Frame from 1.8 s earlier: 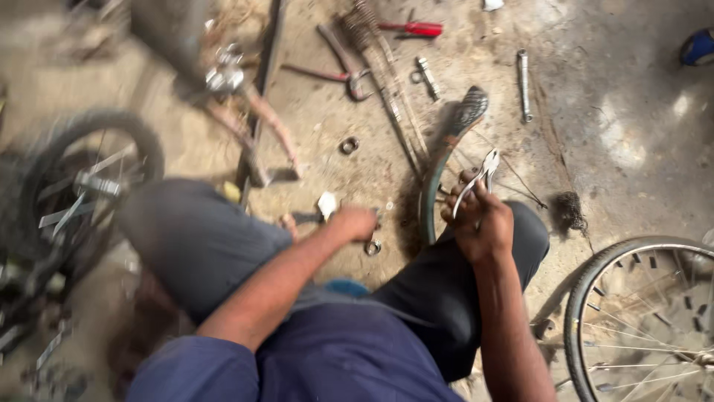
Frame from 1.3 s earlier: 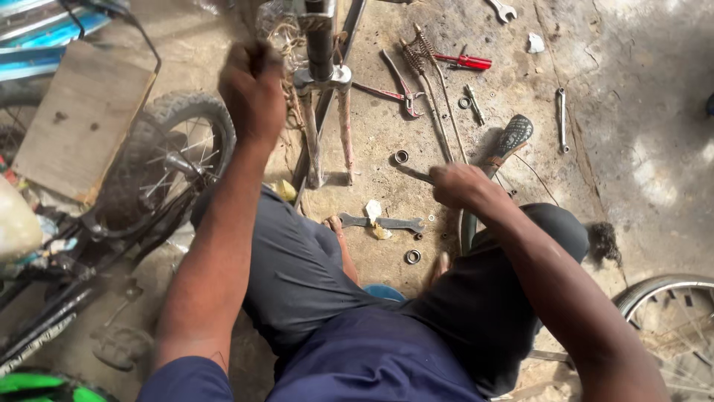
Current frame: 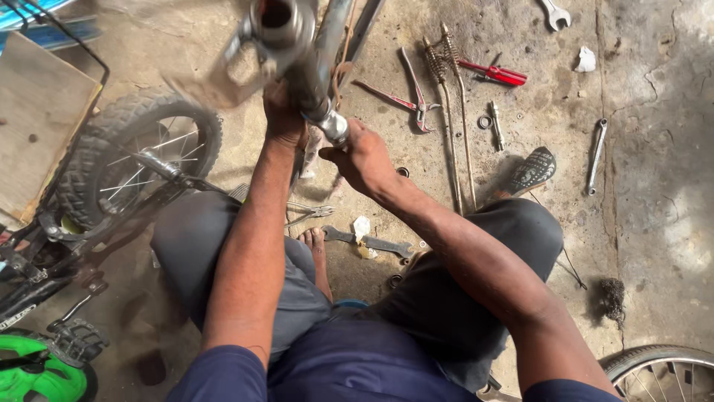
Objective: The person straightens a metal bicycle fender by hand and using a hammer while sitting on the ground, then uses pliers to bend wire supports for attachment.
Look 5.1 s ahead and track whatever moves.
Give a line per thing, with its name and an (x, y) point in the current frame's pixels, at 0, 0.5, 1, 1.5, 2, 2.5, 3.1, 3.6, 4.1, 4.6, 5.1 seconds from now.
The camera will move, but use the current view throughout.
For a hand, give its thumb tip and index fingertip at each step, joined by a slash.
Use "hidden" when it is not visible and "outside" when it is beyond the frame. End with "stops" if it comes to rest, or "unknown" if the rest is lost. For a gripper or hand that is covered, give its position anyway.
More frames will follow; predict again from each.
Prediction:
bare bicycle frame with pink fork: (312, 78) (304, 91) (302, 98) (319, 83) (318, 83) (309, 82) (312, 80) (312, 81) (309, 80) (315, 79) (320, 73)
left hand: (306, 87)/(304, 75) (287, 84)/(295, 87) (303, 81)/(298, 75) (278, 63)/(271, 54) (266, 42)/(253, 31) (255, 66)/(258, 63) (279, 56)/(286, 63) (271, 56)/(282, 57) (275, 45)/(280, 51) (274, 51)/(279, 38) (272, 43)/(275, 30)
right hand: (324, 157)/(331, 134) (317, 155)/(318, 148) (317, 162)/(316, 148) (339, 102)/(334, 104) (330, 101)/(329, 94) (333, 97)/(331, 103) (338, 103)/(330, 97) (338, 90)/(336, 92) (332, 91)/(330, 98) (335, 94)/(333, 93) (339, 85)/(338, 87)

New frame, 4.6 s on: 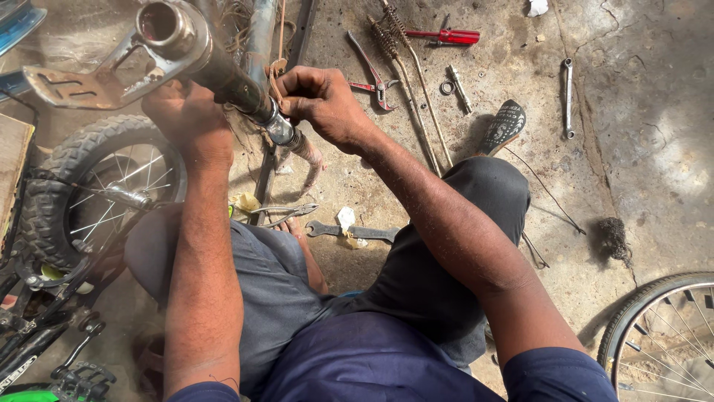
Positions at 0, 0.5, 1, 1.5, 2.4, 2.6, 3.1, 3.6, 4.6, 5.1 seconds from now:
bare bicycle frame with pink fork: (251, 95) (255, 86) (253, 96) (229, 140) (250, 127) (248, 122) (298, 83) stops
small bolt with nut: hidden hidden hidden hidden hidden hidden (382, 152) (369, 166) (361, 168) (367, 173)
left hand: (205, 75)/(205, 61) (200, 67)/(200, 53) (176, 85)/(172, 66) (136, 125)/(131, 110) (178, 120)/(154, 115) (180, 127)/(166, 113) (345, 177)/(339, 163) (357, 172)/(353, 170) (353, 166)/(359, 163) (357, 173)/(364, 166)
right hand: (280, 103)/(278, 102) (283, 92)/(283, 95) outside (501, 63)/(507, 56) (486, 72)/(486, 74) (480, 78)/(480, 70) (391, 153)/(383, 145) (380, 163)/(375, 158) (367, 175)/(364, 164) (370, 179)/(371, 170)

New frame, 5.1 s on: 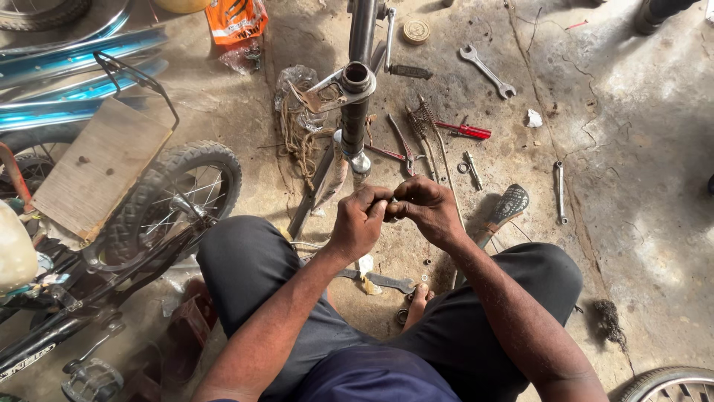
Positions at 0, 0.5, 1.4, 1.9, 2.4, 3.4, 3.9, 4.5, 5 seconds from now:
curved metal bicycle fender with mud flap and wire stays: (482, 240) (482, 240) (464, 260) (510, 220) (567, 170) (439, 197) (460, 194) (475, 223) (464, 231)
small bolt with nut: (392, 201) (391, 206) (346, 180) hidden hidden hidden hidden hidden hidden
left hand: (384, 201)/(390, 196) (386, 203)/(393, 200) (342, 185)/(342, 178) (356, 191)/(358, 184) (376, 199)/(376, 190) (419, 132)/(419, 123) (461, 173)/(454, 150) (446, 222)/(442, 225) (401, 218)/(400, 217)
right hand: (395, 205)/(396, 199) (398, 202)/(397, 196) (460, 265)/(465, 266) (497, 231)/(504, 224) (541, 209)/(548, 194) (578, 328)/(573, 319) (491, 369)/(492, 367) outside outside

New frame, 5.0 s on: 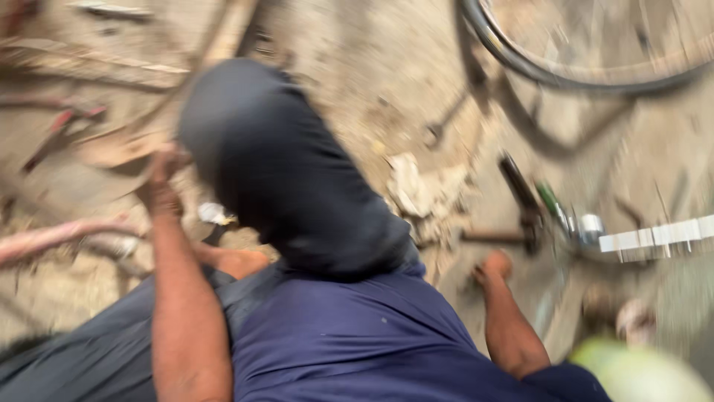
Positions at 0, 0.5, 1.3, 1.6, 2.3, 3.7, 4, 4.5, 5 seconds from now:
curved metal bicycle fender with mud flap and wire stays: (223, 45) (205, 38) (235, 4) outside outside outside outside (245, 32) (234, 36)
wooden-handled hammer: (504, 237) (492, 243) hidden hidden hidden outside outside outside outside
left hand: (162, 146)/(169, 136) (106, 159)/(163, 122) (199, 115)/(210, 127) (155, 115)/(168, 131) (175, 154)/(161, 142) (154, 128)/(122, 107) (132, 115)/(128, 122) (160, 155)/(180, 162) (152, 172)/(150, 161)
right hand: (492, 240)/(483, 252) (473, 218)/(475, 224) (391, 186)/(393, 163) (375, 167)/(381, 134) (376, 147)/(379, 122) (319, 11)/outside outside outside outside

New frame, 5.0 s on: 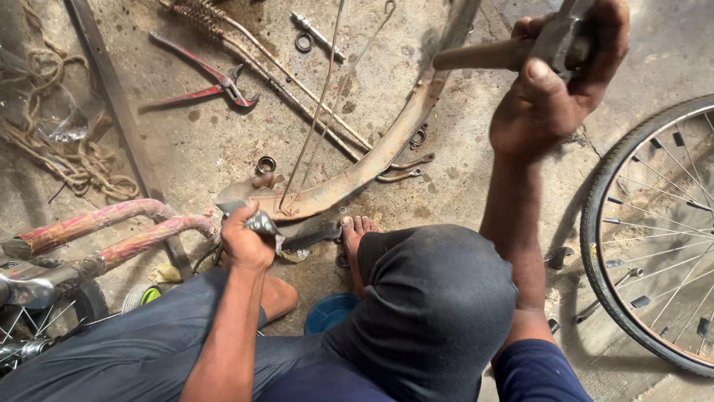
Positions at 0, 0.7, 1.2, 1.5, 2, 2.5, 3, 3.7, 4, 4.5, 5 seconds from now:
curved metal bicycle fender with mud flap and wire stays: (399, 134) (401, 126) (374, 159) (387, 157) (384, 137) (391, 136) (397, 127) (402, 119) (401, 113) stops
wooden-handled hammer: (522, 54) (484, 34) (486, 238) hidden hidden hidden hidden hidden hidden hidden hidden
flat dark double-ended spanner: (307, 238) (307, 238) (307, 238) (307, 238) (369, 219) (440, 197) (461, 73) (494, 32) (468, 37) (459, 41) (450, 44)
yellowish crumpled scrap: (295, 255) (295, 255) (295, 255) (295, 255) (351, 221) (422, 178) (393, 134) (341, 54) stops
left hand: (255, 202)/(256, 186) (234, 192)/(245, 191) (224, 175)/(235, 181) (241, 173)/(249, 172) (246, 182)/(254, 182) (247, 179)/(258, 179) (249, 182)/(260, 184) (253, 175)/(264, 178) (259, 171)/(272, 180) (261, 172)/(274, 172) (263, 175)/(275, 178)
right hand: (534, 67)/(615, 10) (478, 53)/(537, 5) (457, 218)/(477, 195) (393, 234)/(394, 207) (332, 224)/(315, 217) (404, 217)/(399, 194) (460, 123)/(464, 100) (492, 95)/(483, 82) (485, 76)/(483, 58) (464, 89)/(457, 73) (461, 86)/(453, 83)

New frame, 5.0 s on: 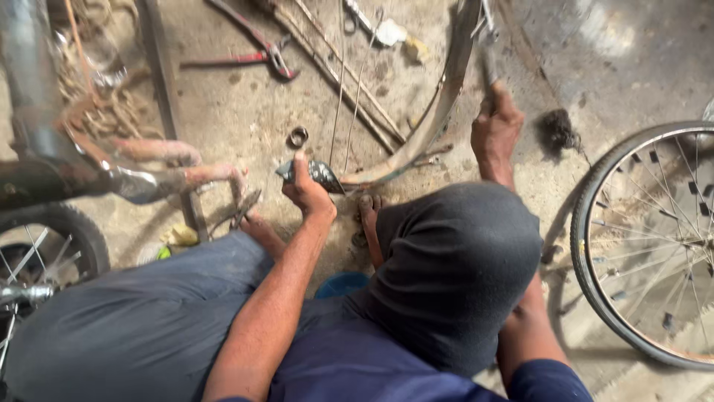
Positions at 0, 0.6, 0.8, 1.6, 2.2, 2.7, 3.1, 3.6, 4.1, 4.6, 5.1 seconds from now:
flat dark double-ended spanner: (490, 65) (494, 67) (458, 105) (461, 103) (480, 73) (487, 65) (467, 80) (485, 58) (512, 36) (502, 57) (492, 77)
left hand: (296, 157)/(304, 163) (298, 158)/(307, 160) (300, 156)/(309, 160) (301, 153)/(311, 158) (297, 157)/(306, 160) (294, 158)/(302, 163) (291, 154)/(301, 162) (276, 144)/(284, 151) (271, 144)/(281, 148) (268, 139)/(279, 145) (274, 137)/(285, 145)
right hand: (484, 105)/(477, 101) (482, 119)/(477, 114) (473, 122)/(467, 114) (474, 122)/(469, 109) (486, 102)/(480, 102) (492, 87)/(484, 84) (482, 89)/(479, 85) (499, 96)/(492, 90) (521, 84)/(515, 75) (497, 111)/(489, 102) (507, 108)/(498, 107)

